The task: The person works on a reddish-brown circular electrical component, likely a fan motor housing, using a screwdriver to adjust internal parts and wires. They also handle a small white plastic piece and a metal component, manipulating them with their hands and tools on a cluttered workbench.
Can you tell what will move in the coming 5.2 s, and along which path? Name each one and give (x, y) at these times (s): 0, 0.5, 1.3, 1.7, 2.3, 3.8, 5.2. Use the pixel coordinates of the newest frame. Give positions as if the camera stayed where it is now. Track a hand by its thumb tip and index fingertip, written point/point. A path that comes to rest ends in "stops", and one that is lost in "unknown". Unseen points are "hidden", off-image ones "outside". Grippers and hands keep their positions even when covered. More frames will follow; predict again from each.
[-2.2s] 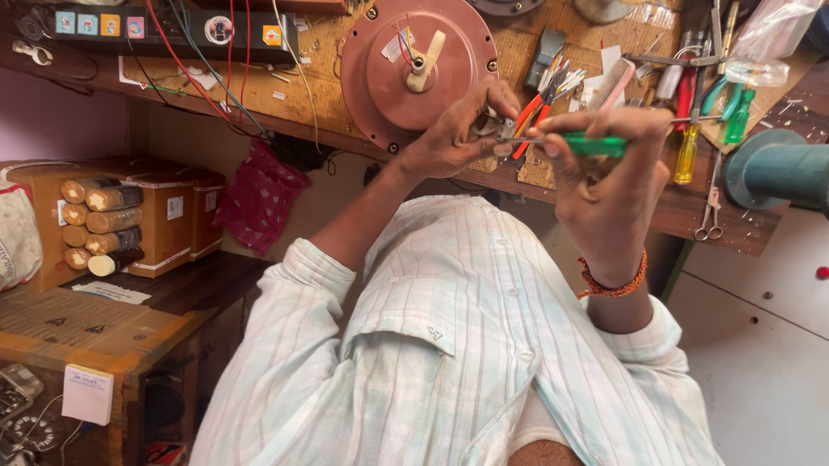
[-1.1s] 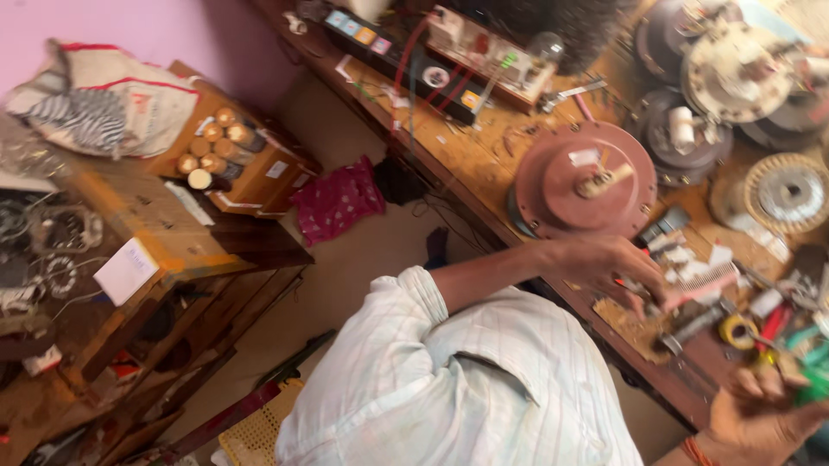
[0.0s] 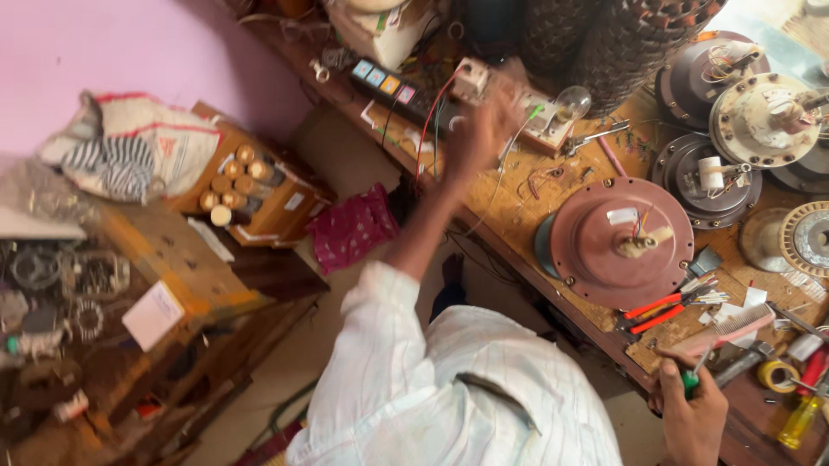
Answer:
green-handled screwdriver: (692, 377) (622, 434) outside outside outside (492, 436) (493, 418)
cardboard box of scrap wires and parts: hidden hidden hidden (560, 319) (560, 319) (531, 326) (534, 336)
left hand: (522, 120)/(504, 91) (562, 364)/(575, 363) outside (496, 380)/(498, 376) (543, 344)/(560, 332) (544, 310)/(548, 306) (557, 288)/(562, 282)
right hand: (667, 365)/(660, 355) (615, 430)/(608, 428) outside outside outside (503, 431)/(504, 428) (501, 411)/(502, 406)

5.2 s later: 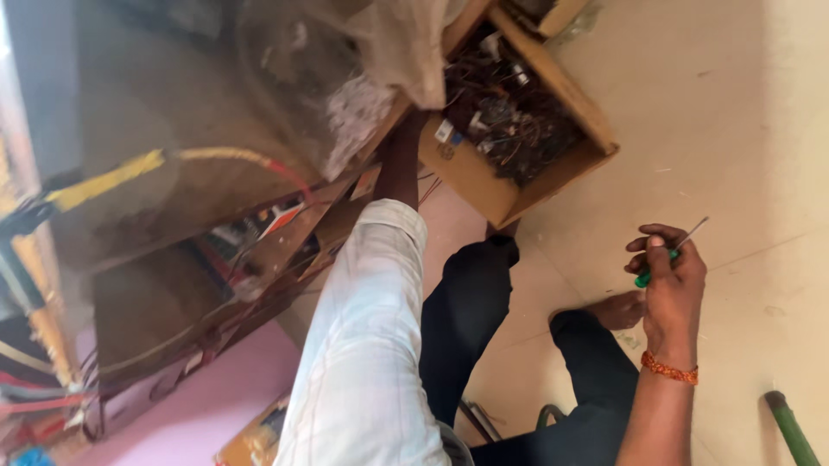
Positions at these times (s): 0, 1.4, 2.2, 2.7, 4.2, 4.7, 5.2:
green-handled screwdriver: (663, 263) (662, 258) (620, 393) outside outside hidden hidden
white plastic connector with ring: hidden hidden (435, 183) (446, 183) outside (45, 397) (58, 397)
left hand: (420, 76)/(410, 64) (429, 105)/(428, 95) (457, 201)/(446, 157) (472, 176)/(472, 146) outside outside/(13, 328) (19, 389)/(44, 352)
right hand: (651, 239)/(642, 231) (672, 216)/(657, 210) (652, 320)/(637, 313) (673, 400)/(656, 387) outside unknown

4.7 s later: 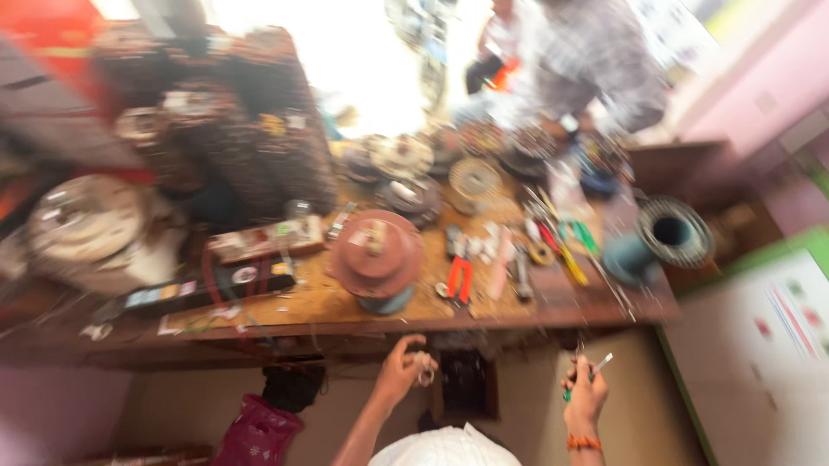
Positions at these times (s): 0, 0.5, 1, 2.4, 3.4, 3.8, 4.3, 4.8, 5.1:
green-handled screwdriver: (579, 383) (543, 348) (553, 384) (438, 365) (541, 286) (539, 275) (527, 273) (526, 270) (519, 265)
white plastic connector with ring: (422, 370) (405, 370) (403, 365) (289, 343) (489, 282) (485, 272) (475, 272) stops
left hand: (425, 358)/(425, 346) (412, 361)/(413, 355) (411, 353)/(409, 346) (296, 345)/(299, 329) (502, 290)/(494, 273) (499, 279)/(492, 263) (489, 279)/(483, 262) stops
right hand: (581, 352)/(571, 357) (529, 335)/(524, 339) (536, 367)/(531, 373) (429, 351)/(427, 350) (543, 288)/(538, 279) (530, 275)/(530, 266) (514, 272)/(517, 264) (512, 267)/(515, 260) (509, 263)/(513, 257)

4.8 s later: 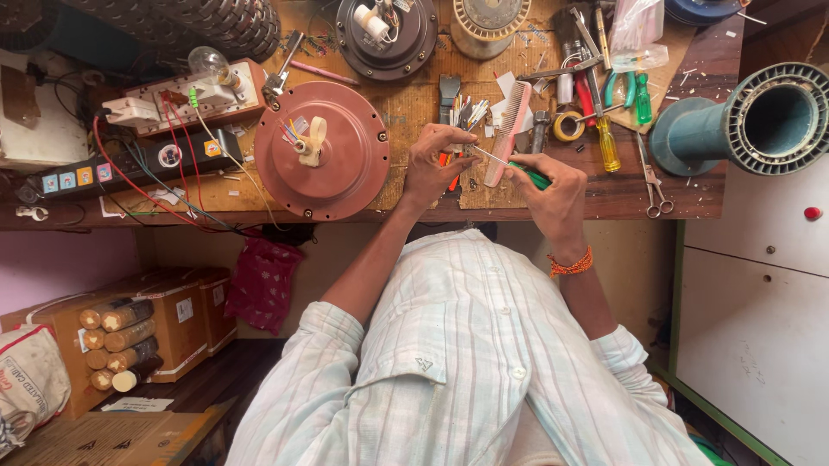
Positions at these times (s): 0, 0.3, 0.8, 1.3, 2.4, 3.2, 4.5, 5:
green-handled screwdriver: (525, 172) (517, 166) (498, 157) (510, 155) (502, 157) (503, 163) (581, 227) (537, 217)
left hand: (479, 162)/(474, 139) (477, 159)/(471, 136) (469, 158)/(466, 137) (476, 155)/(474, 133) (481, 166)/(475, 146) (473, 165)/(466, 147) (467, 170)/(468, 156) (478, 153)/(478, 135)
right hand: (506, 168)/(513, 155) (502, 163)/(510, 153) (487, 155)/(510, 162) (491, 162)/(511, 126) (488, 160)/(490, 120) (492, 165)/(513, 155) (590, 224)/(581, 217) (549, 209)/(529, 209)

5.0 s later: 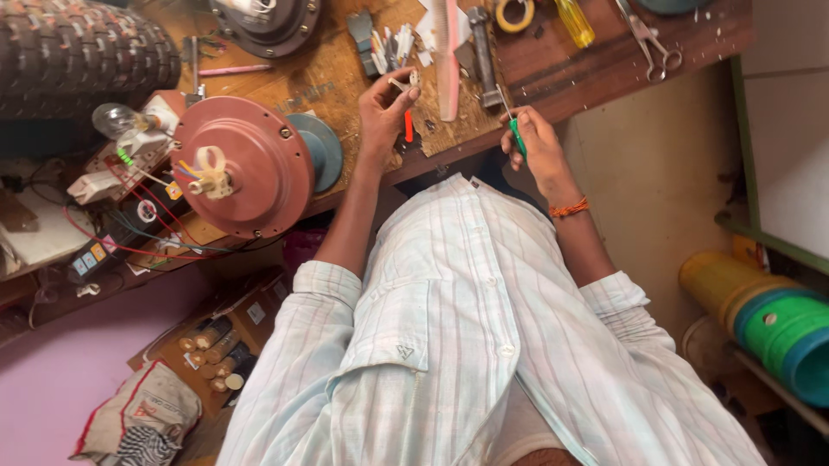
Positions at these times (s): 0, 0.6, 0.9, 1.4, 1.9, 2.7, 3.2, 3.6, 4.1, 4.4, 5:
green-handled screwdriver: (514, 128) (471, 99) (472, 99) (478, 111) (500, 120) (484, 126) (478, 127) (470, 128) (514, 122) (553, 129) (517, 91)
white plastic connector with ring: (408, 83) (398, 89) (401, 96) (410, 106) (423, 115) (419, 123) (423, 126) (414, 120) (414, 90) (412, 86) (396, 89)
left hand: (420, 84)/(415, 62) (400, 91)/(411, 75) (403, 101)/(413, 86) (417, 108)/(427, 93) (420, 119)/(437, 112) (421, 126)/(432, 117) (427, 134)/(437, 124) (413, 127)/(422, 114) (419, 99)/(416, 75) (420, 94)/(411, 63) (405, 89)/(399, 73)
right hand: (523, 115)/(505, 122) (458, 105)/(456, 91) (451, 103)/(453, 88) (460, 113)/(458, 100) (481, 121)/(476, 112) (462, 126)/(464, 111) (456, 131)/(475, 117) (460, 132)/(482, 124) (502, 125)/(518, 119) (540, 128)/(555, 127) (491, 92)/(498, 90)

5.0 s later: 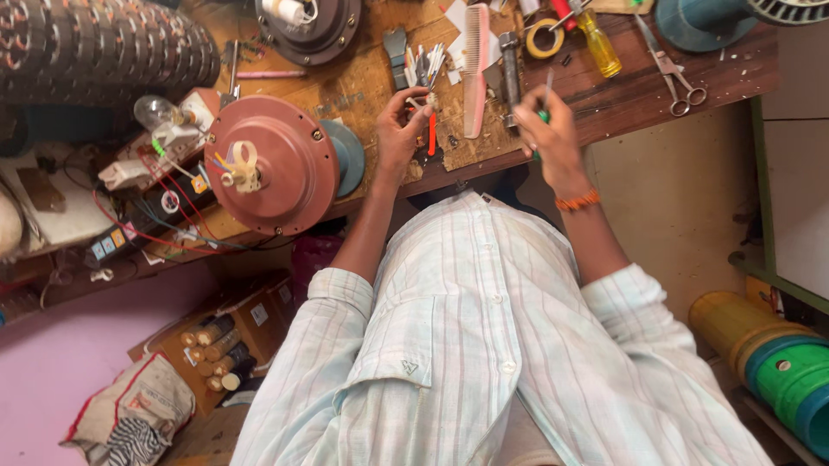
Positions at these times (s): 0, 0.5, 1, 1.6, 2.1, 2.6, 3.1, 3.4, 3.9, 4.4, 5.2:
green-handled screwdriver: (543, 114) (464, 106) (465, 103) (467, 118) (472, 118) (483, 118) (490, 109) (491, 101) (517, 113) (576, 70) (543, 33)
white plastic connector with ring: (424, 104) (421, 116) (431, 110) (441, 121) (443, 123) (449, 122) (450, 110) (445, 113) (450, 126) hidden hidden
left hand: (433, 104)/(428, 89) (429, 118)/(427, 103) (436, 106)/(441, 97) (435, 100)/(449, 102) (434, 96)/(449, 99) (443, 95)/(461, 100) (451, 95)/(463, 102) (446, 98)/(456, 105) (462, 124)/(464, 116) (433, 145)/(434, 128) (179, 202)/(190, 192)
right hand: (516, 112)/(523, 112) (440, 118)/(443, 112) (445, 106)/(449, 101) (455, 126)/(454, 113) (456, 120)/(452, 108) (468, 119)/(467, 108) (475, 109)/(478, 103) (479, 102)/(479, 102) (517, 89)/(511, 101) (553, 45)/(557, 45) outside

